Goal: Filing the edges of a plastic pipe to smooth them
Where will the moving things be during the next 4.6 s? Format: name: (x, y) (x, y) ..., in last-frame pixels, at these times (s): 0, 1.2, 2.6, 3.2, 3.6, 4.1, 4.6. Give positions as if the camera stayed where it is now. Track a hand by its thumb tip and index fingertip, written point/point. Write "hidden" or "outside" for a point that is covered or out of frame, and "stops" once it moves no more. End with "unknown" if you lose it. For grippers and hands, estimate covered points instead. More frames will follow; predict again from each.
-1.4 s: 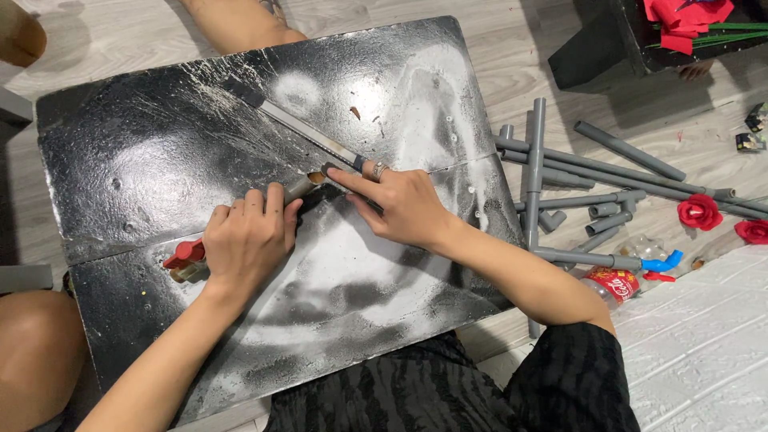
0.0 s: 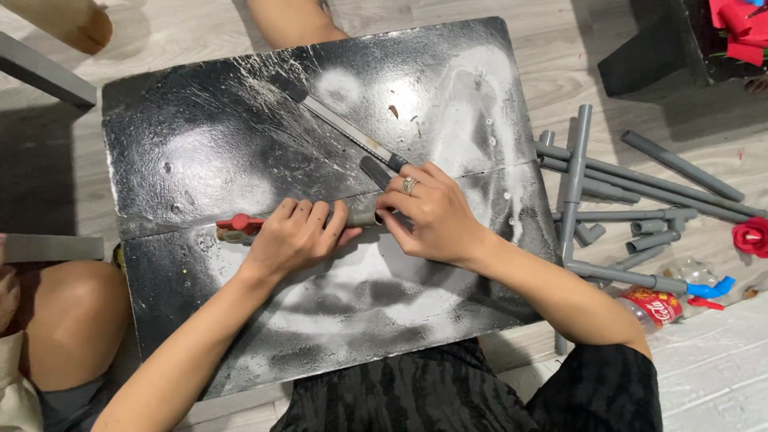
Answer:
gray plastic pipe with red valve: (300, 222) (295, 212) (271, 207) stops
small hand saw with black handle: (350, 132) (354, 132) (336, 162) (347, 167) (345, 165) (348, 160) (344, 133)
left hand: (353, 231)/(337, 207) (347, 204)/(324, 188) (316, 179)/(291, 168) (318, 177)/(295, 168) (311, 177)/(287, 164) (318, 177)/(294, 163) (316, 176)/(295, 160)
right hand: (377, 207)/(385, 211) (405, 175)/(407, 158) (397, 207)/(367, 188) (410, 216)/(377, 194) (407, 214)/(378, 191) (409, 215)/(385, 189) (397, 182)/(370, 155)

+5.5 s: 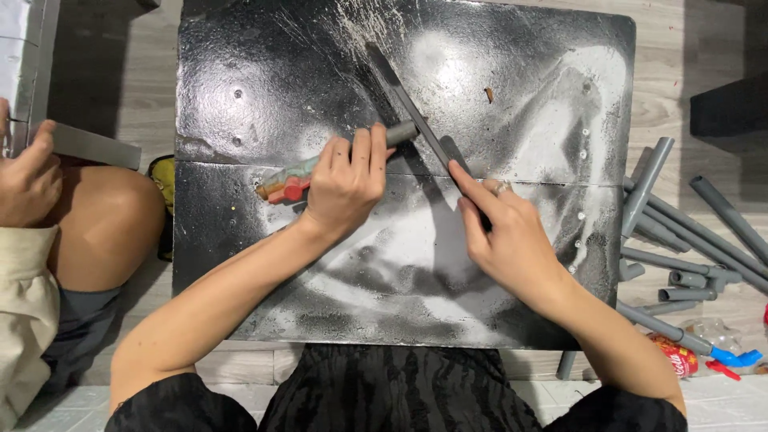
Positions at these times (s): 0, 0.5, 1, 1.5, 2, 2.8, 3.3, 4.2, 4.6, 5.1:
small hand saw with black handle: (426, 130) (415, 115) (418, 130) (424, 135) (424, 137) (420, 131) (422, 130) (423, 132) (493, 91) (504, 102)
right hand: (465, 202)/(448, 169) (454, 188)/(441, 155) (461, 208)/(444, 174) (462, 209)/(446, 175) (465, 215)/(447, 181) (463, 201)/(444, 167) (462, 196)/(445, 166) (467, 192)/(450, 159) (520, 159)/(517, 123) (470, 184)/(469, 179)

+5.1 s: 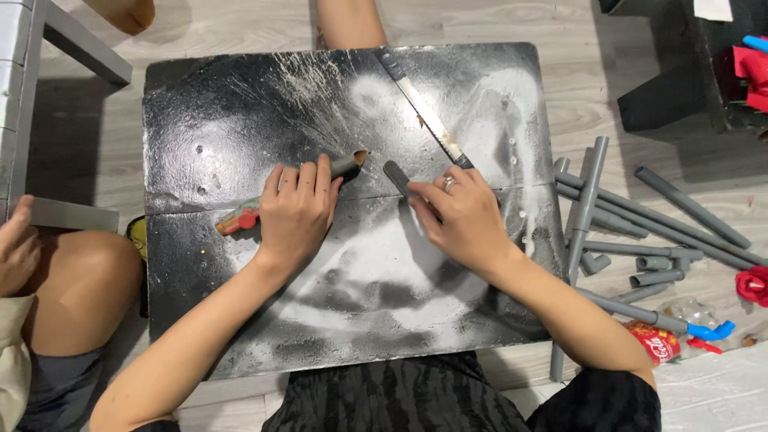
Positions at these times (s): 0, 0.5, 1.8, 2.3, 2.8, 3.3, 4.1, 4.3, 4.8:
gray plastic pipe with red valve: (293, 192) (310, 215) stops
flat dark gray file: (422, 208) (423, 203) (422, 199) (422, 199) (422, 199) (423, 197) (439, 185) (441, 182) (437, 188)
left hand: (339, 176)/(322, 159) (349, 148)/(358, 131) (342, 133)/(338, 135) (334, 135)/(336, 134) (341, 135)/(326, 136) (331, 128)/(335, 128) (324, 130)/(324, 128) (318, 129)/(328, 126) (329, 135)/(325, 131)
right hand: (415, 197)/(412, 192) (417, 208)/(418, 190) (414, 207)/(419, 189) (416, 207)/(419, 188) (416, 207)/(419, 188) (416, 208)/(419, 189) (441, 194)/(437, 181) (450, 190)/(446, 178) (430, 186)/(442, 186)

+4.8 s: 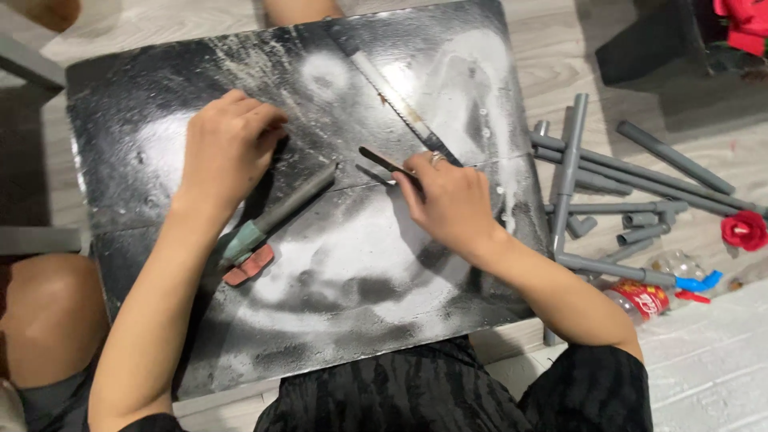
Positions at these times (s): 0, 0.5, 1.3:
flat dark gray file: (406, 175) (401, 171) (389, 174)
left hand: (282, 128)/(277, 125) (292, 116)/(263, 135) (291, 118)/(291, 98)
right hand: (397, 174)/(410, 172) (391, 180)/(390, 154) (384, 179)/(376, 157)

